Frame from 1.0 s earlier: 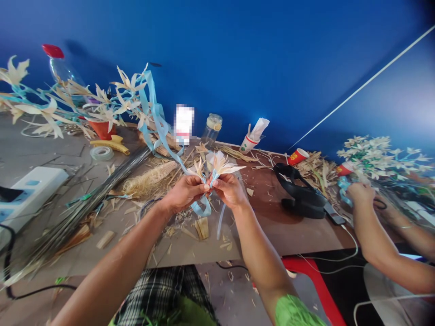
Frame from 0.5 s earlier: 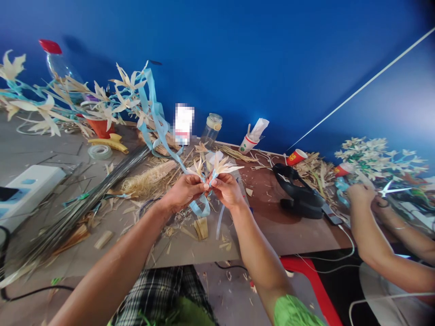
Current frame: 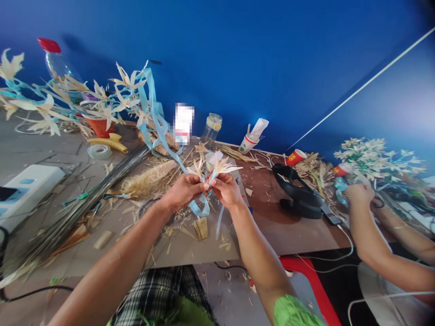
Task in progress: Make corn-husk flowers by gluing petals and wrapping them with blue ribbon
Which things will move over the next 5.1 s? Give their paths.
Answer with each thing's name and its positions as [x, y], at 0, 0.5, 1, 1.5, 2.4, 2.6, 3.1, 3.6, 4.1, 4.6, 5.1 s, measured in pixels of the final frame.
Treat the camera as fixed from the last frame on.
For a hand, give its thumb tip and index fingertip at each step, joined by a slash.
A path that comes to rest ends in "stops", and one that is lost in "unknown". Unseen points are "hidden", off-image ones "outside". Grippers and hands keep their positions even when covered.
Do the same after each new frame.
left hand: [212, 188]/[207, 189] [212, 189]/[206, 190] [211, 188]/[206, 191] [212, 188]/[205, 192] [209, 187]/[207, 189] [209, 184]/[206, 188] [207, 181]/[204, 184] [207, 177]/[203, 180] [205, 177]/[202, 181] [205, 180]/[203, 184] [204, 179]/[201, 181]
right hand: [211, 181]/[213, 182] [211, 182]/[213, 182] [210, 182]/[212, 183] [211, 182]/[211, 183] [211, 182]/[210, 183] [219, 176]/[210, 181] [209, 176]/[209, 174] [211, 175]/[209, 175] [209, 175]/[207, 172] [208, 174]/[210, 180] [213, 172]/[209, 178]

